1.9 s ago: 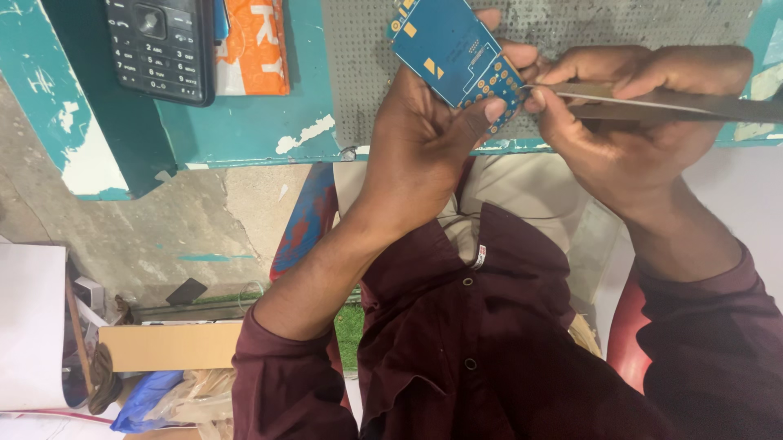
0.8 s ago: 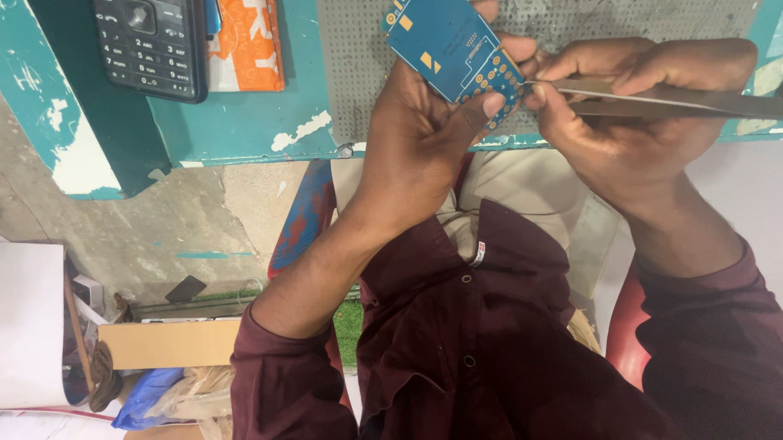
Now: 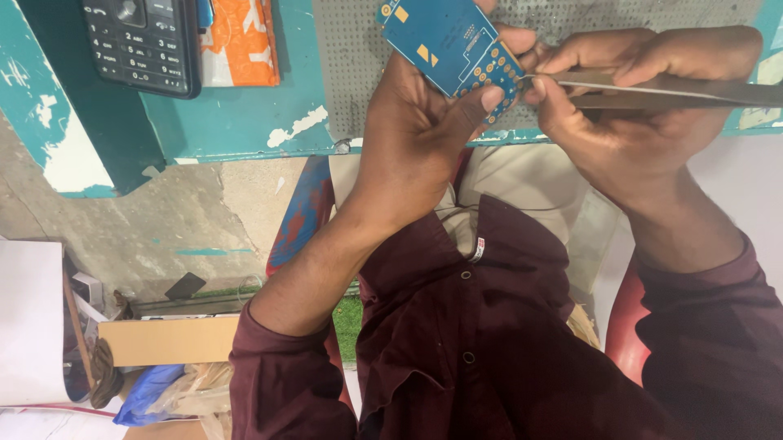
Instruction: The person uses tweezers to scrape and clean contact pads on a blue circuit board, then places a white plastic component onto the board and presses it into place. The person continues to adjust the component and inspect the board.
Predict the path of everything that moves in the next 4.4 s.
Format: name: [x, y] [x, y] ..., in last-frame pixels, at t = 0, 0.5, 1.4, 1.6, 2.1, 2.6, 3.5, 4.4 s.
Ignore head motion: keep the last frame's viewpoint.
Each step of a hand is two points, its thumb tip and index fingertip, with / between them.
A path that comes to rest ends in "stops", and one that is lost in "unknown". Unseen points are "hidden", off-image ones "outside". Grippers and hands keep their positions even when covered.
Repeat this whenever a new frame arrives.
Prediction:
long metal tweezers: [657, 92] [656, 95] [655, 94] [659, 88] [657, 90] [656, 90] [654, 92] [664, 72]
left hand: [496, 90]/[477, 25] [496, 91]/[476, 31] [492, 91]/[476, 40] [497, 89]/[477, 34] [494, 92]/[478, 41] [495, 90]/[478, 48] [496, 90]/[479, 48] [493, 80]/[475, 35]
right hand: [540, 73]/[616, 61] [541, 80]/[630, 67] [540, 82]/[627, 73] [544, 77]/[623, 64] [542, 80]/[617, 67] [550, 79]/[628, 64] [545, 79]/[634, 63] [565, 67]/[599, 41]

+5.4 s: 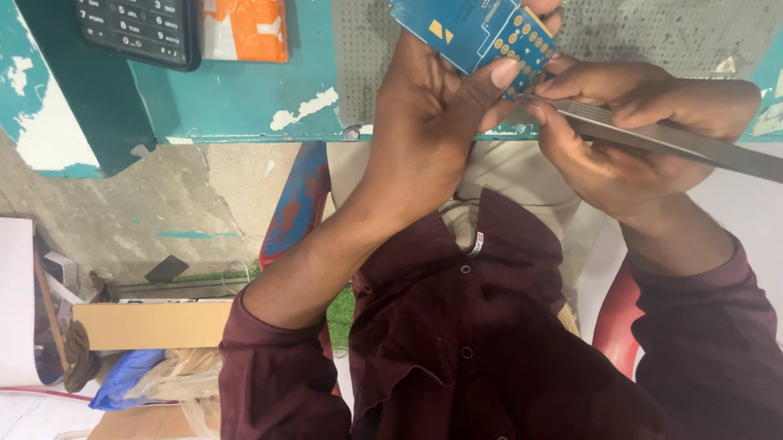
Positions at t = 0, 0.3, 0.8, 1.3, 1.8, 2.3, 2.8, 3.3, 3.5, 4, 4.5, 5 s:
left hand: [505, 65]/[492, 14] [504, 68]/[493, 9] [501, 63]/[486, 13] [500, 61]/[488, 21] [497, 65]/[482, 29] [498, 63]/[484, 23] stops
right hand: [544, 97]/[622, 85] [541, 96]/[628, 85] [538, 99]/[610, 73] [532, 98]/[606, 79] [528, 109]/[607, 95] [530, 110]/[612, 96] [536, 104]/[612, 85] [536, 102]/[605, 81] [534, 101]/[607, 84] [534, 103]/[621, 82] [535, 98]/[612, 80] [534, 103]/[606, 80]

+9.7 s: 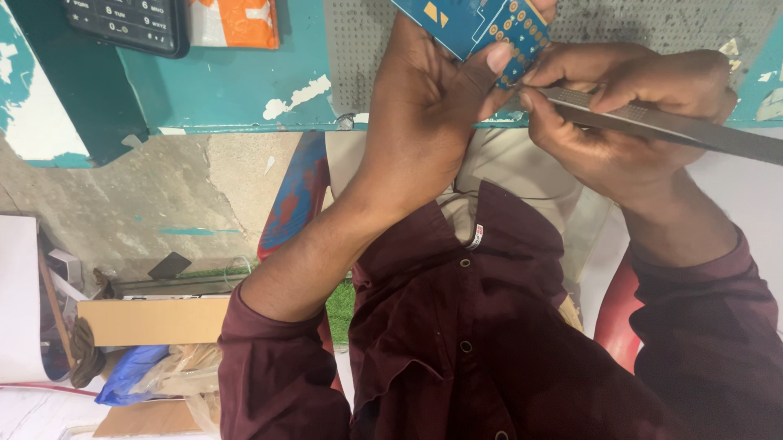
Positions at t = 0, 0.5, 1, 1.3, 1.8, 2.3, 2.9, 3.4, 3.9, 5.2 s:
long metal tweezers: [651, 122] [652, 120] [651, 125] [651, 127] [651, 125] [650, 120] [652, 118] [661, 98] stops
left hand: [502, 52]/[487, 7] [503, 50]/[489, 16] [505, 48]/[490, 10] [505, 50]/[489, 12] [503, 51]/[490, 12] [503, 50]/[488, 13] [504, 49]/[487, 16] [501, 47]/[492, 28] [502, 45]/[503, 22] [495, 49]/[487, 8]
right hand: [528, 88]/[605, 65] [531, 87]/[612, 73] [527, 92]/[606, 73] [528, 92]/[608, 75] [527, 92]/[610, 74] [527, 89]/[610, 65] [531, 91]/[614, 73] [544, 68]/[637, 53] [547, 72]/[638, 50] [541, 64]/[629, 50]

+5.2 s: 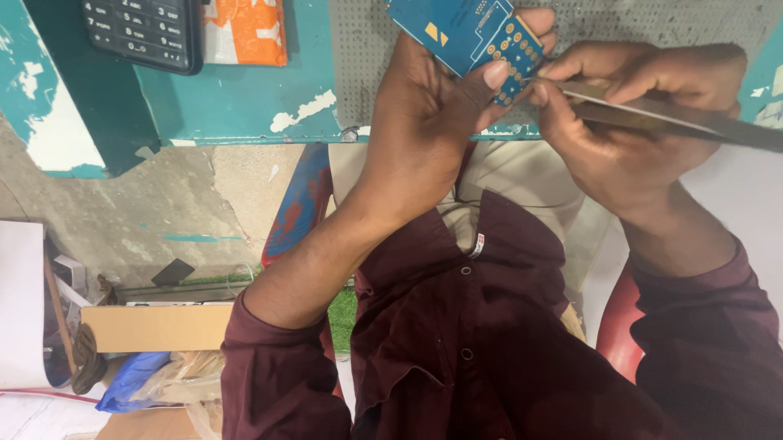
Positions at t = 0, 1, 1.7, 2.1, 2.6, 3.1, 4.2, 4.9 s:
left hand: [495, 64]/[487, 25] [497, 62]/[486, 22] [498, 61]/[488, 18] [496, 66]/[485, 24] [498, 65]/[488, 23] [498, 62]/[488, 19] [494, 69]/[477, 1] [493, 66]/[480, 30]

